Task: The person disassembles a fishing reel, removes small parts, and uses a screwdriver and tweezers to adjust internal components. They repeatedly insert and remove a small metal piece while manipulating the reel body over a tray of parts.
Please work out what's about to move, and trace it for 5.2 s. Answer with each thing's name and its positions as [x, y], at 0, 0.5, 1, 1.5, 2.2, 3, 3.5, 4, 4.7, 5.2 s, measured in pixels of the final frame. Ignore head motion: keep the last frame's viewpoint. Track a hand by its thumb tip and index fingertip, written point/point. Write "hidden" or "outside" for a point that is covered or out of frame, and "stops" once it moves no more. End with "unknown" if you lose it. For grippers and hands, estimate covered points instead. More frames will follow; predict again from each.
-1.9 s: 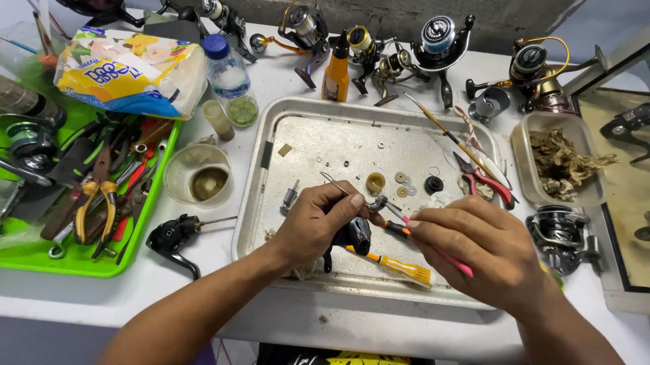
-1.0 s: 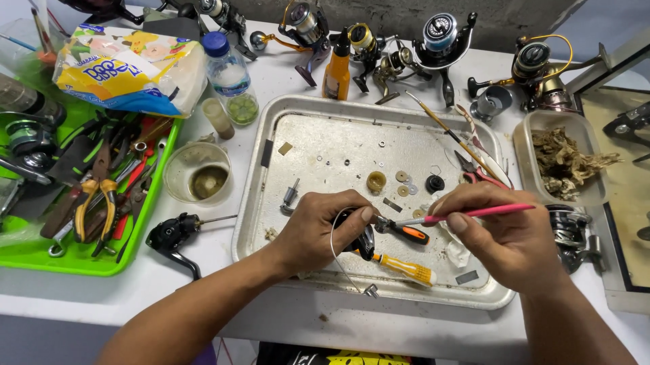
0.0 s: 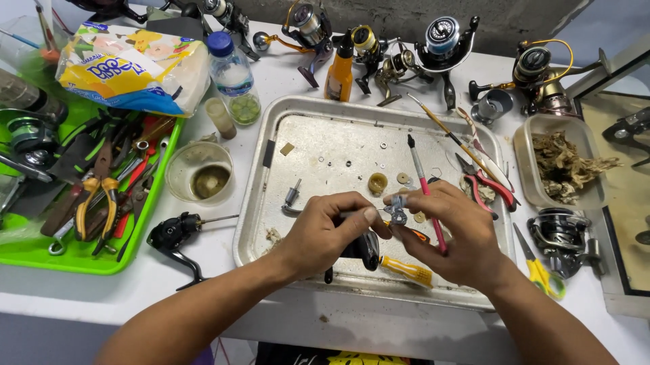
pink-handled brush: [427, 193] [436, 200] [416, 207] [446, 177] [411, 179] [414, 180] [448, 190] [447, 202] [451, 215] [443, 210]
black reel rotor: [357, 245] [339, 263] [347, 266] [348, 239] [340, 222] [342, 227] [349, 240] [350, 246] [349, 247] [355, 256]
silver bail wire: [384, 211] [374, 230] [363, 245] [366, 231] [359, 205] [378, 217] [390, 236] [403, 243] [408, 242] [416, 289]
left hand: [378, 213]/[387, 225] [370, 217]/[391, 243] [385, 232]/[390, 258] [375, 204]/[378, 225] [360, 190]/[366, 211] [366, 196]/[368, 217] [378, 208]/[378, 230] [381, 214]/[381, 237] [387, 213]/[382, 238] [386, 231]/[381, 248]
right hand: [395, 228]/[403, 202] [406, 246]/[410, 208] [397, 238]/[389, 207] [429, 182]/[410, 157] [400, 183]/[395, 177] [400, 179]/[396, 175] [434, 186]/[424, 187] [429, 196]/[422, 197] [435, 211]/[421, 213] [429, 205]/[414, 208]

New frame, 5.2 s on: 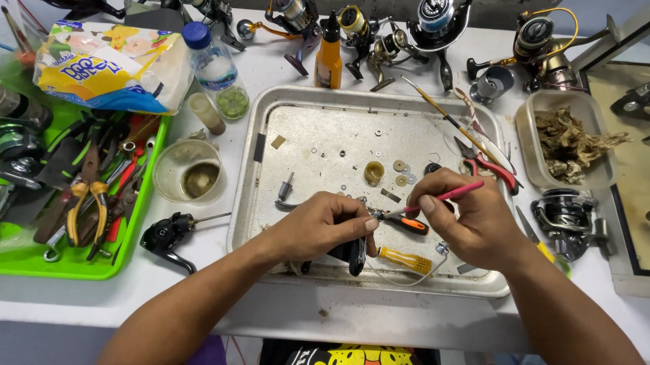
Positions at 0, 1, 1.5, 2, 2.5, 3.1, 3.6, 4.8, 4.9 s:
pink-handled brush: [437, 200] [450, 216] [456, 222] [443, 241] [446, 227] [444, 222] [446, 226] [405, 174] [404, 174]
black reel rotor: [347, 251] [342, 257] [337, 248] [334, 245] [335, 248] [335, 249] [336, 249] [334, 229] [333, 229]
silver bail wire: [411, 283] [395, 272] [358, 213] [343, 199] [342, 207] [357, 215] [363, 220] [353, 189] [352, 188]
left hand: [378, 224]/[375, 242] [375, 231]/[367, 256] [366, 211]/[365, 236] [365, 206]/[364, 235] [366, 212]/[362, 236] [367, 214]/[365, 243] [368, 215]/[367, 243] [358, 189]/[359, 214] [358, 189]/[360, 214]
right hand: [421, 196]/[407, 199] [433, 221]/[430, 220] [437, 222]/[435, 221] [424, 238]/[414, 236] [430, 227]/[421, 227] [427, 227]/[422, 217] [426, 230]/[421, 222] [392, 173]/[386, 168] [391, 174]/[384, 169]

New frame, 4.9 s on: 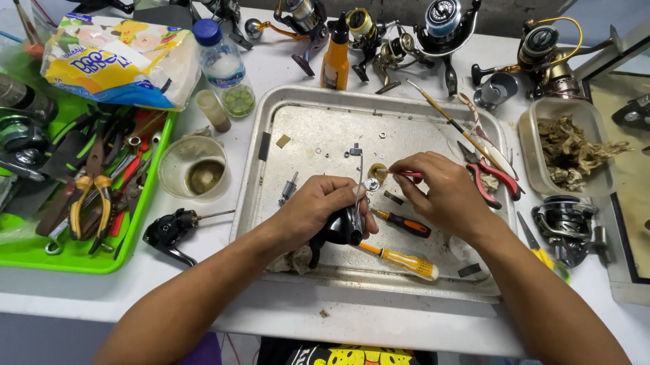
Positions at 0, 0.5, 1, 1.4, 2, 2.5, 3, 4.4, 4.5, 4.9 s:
pink-handled brush: [410, 174] [425, 165] [450, 182] [448, 193] [450, 189] [443, 200] [441, 202] [440, 203] [446, 200] [448, 200]
black reel rotor: [339, 227] [340, 228] [341, 231] [340, 233] [342, 233] [344, 233] [345, 233] [350, 244] stops
silver bail wire: [360, 187] [356, 185] [354, 189] [356, 190] [360, 194] [369, 197] [372, 194] [419, 263] [419, 260] [404, 249]
left hand: [365, 188]/[366, 213] [365, 189]/[366, 213] [367, 192]/[364, 215] [367, 191]/[364, 215] [370, 196]/[364, 219] [370, 196]/[365, 218] [370, 194]/[365, 219] [380, 214]/[375, 236] stops
right hand: [397, 174]/[391, 169] [416, 170]/[413, 162] [445, 185]/[441, 175] [436, 196]/[430, 191] [442, 192]/[437, 184] [431, 201]/[429, 195] [427, 202]/[425, 198] [427, 205]/[427, 200] [436, 201]/[432, 199] [440, 203]/[431, 199]

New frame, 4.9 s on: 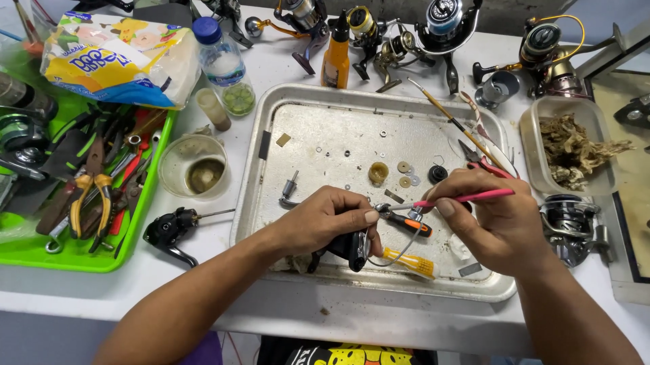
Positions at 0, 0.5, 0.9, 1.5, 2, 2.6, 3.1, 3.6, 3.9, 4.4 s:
pink-handled brush: [449, 200] [455, 214] [438, 236] [456, 206] [478, 210] [429, 262] [426, 272] [418, 288] [418, 289] [410, 284]
black reel rotor: [348, 247] [343, 244] [341, 240] [342, 251] [343, 240] [342, 233] [341, 230] [343, 228] stops
silver bail wire: [404, 249] [385, 220] [367, 201] [377, 227] [367, 197] [342, 189] [341, 184] [341, 189] [341, 189] [347, 188]
left hand: [379, 217]/[372, 240] [375, 211]/[373, 233] [371, 204]/[365, 225] [377, 223]/[371, 242] [372, 204]/[369, 225] [363, 191]/[365, 213] [360, 187]/[364, 208] [360, 186]/[365, 208] [360, 184]/[365, 207] [359, 179]/[364, 202]
right hand: [440, 203]/[432, 199] [439, 215]/[435, 208] [432, 236]/[424, 228] [451, 207]/[437, 205] [471, 211]/[460, 202] [425, 265]/[407, 253] [413, 275]/[401, 255] [393, 281]/[401, 260] [396, 288]/[413, 274] [389, 283]/[402, 265]

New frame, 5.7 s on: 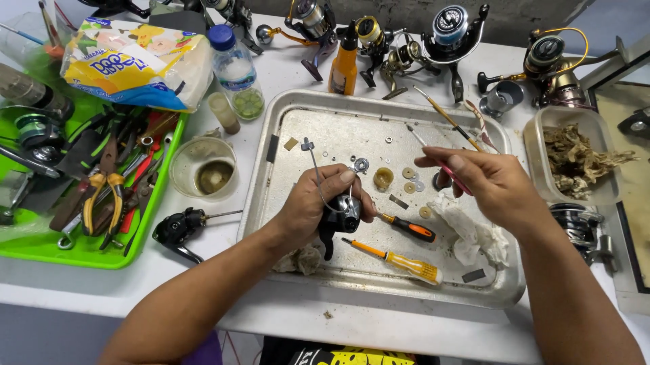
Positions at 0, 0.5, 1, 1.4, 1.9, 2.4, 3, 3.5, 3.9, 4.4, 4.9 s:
pink-handled brush: [439, 160] [428, 172] [405, 194] [417, 197] stops
black reel rotor: [340, 215] [344, 223] [347, 221] [351, 227] [359, 254] [360, 258] [359, 203] [377, 230] [379, 234] stops
silver bail wire: [320, 186] [329, 213] [341, 209] [348, 220] [354, 256] [383, 265] [463, 256] [436, 287] [438, 268] [433, 267] [425, 265]
left hand: [351, 174]/[358, 197] [360, 184]/[368, 206] [361, 182]/[372, 200] [367, 186]/[379, 205] [387, 208]/[396, 230] [389, 214]/[400, 236] [366, 201]/[372, 174] [398, 249]/[393, 202] [399, 244]/[397, 208] [399, 246]/[399, 223] [396, 250]/[395, 232]
right hand: [450, 161]/[426, 150] [430, 185]/[426, 173] [410, 200]/[413, 194] [405, 192]/[417, 179] [392, 215]/[380, 189] [412, 200]/[397, 184] [457, 198]/[431, 175] [424, 219]/[415, 206] [412, 233]/[413, 218] [410, 240]/[412, 222] [413, 245]/[416, 232]

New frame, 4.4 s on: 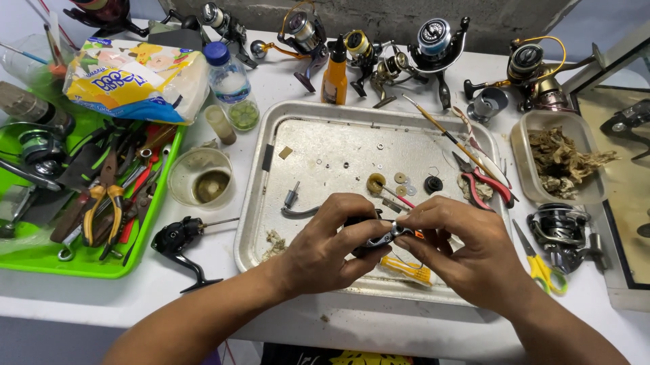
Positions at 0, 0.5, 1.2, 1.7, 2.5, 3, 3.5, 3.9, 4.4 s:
black reel rotor: [368, 235] [369, 239] [371, 243] [371, 238] [365, 230] [337, 196] [330, 194] [339, 199] [347, 204]
silver bail wire: [420, 268] [412, 266] [415, 267] [409, 265] [405, 261] [377, 207] [371, 204] [378, 227] [382, 234]
left hand: [388, 249]/[386, 226] [385, 253]/[382, 235] [386, 258]/[383, 237] [389, 249]/[383, 229] [386, 246]/[392, 230] [352, 198]/[359, 180] [350, 197]/[353, 177] [359, 209]/[364, 194] [364, 216]/[366, 200]
right hand: [398, 243]/[399, 225] [401, 248]/[403, 234] [404, 251]/[403, 238] [399, 243]/[406, 235] [404, 237]/[397, 218] [411, 143]/[415, 131] [378, 118]/[370, 123] [374, 120]/[370, 126] [374, 127]/[372, 120]

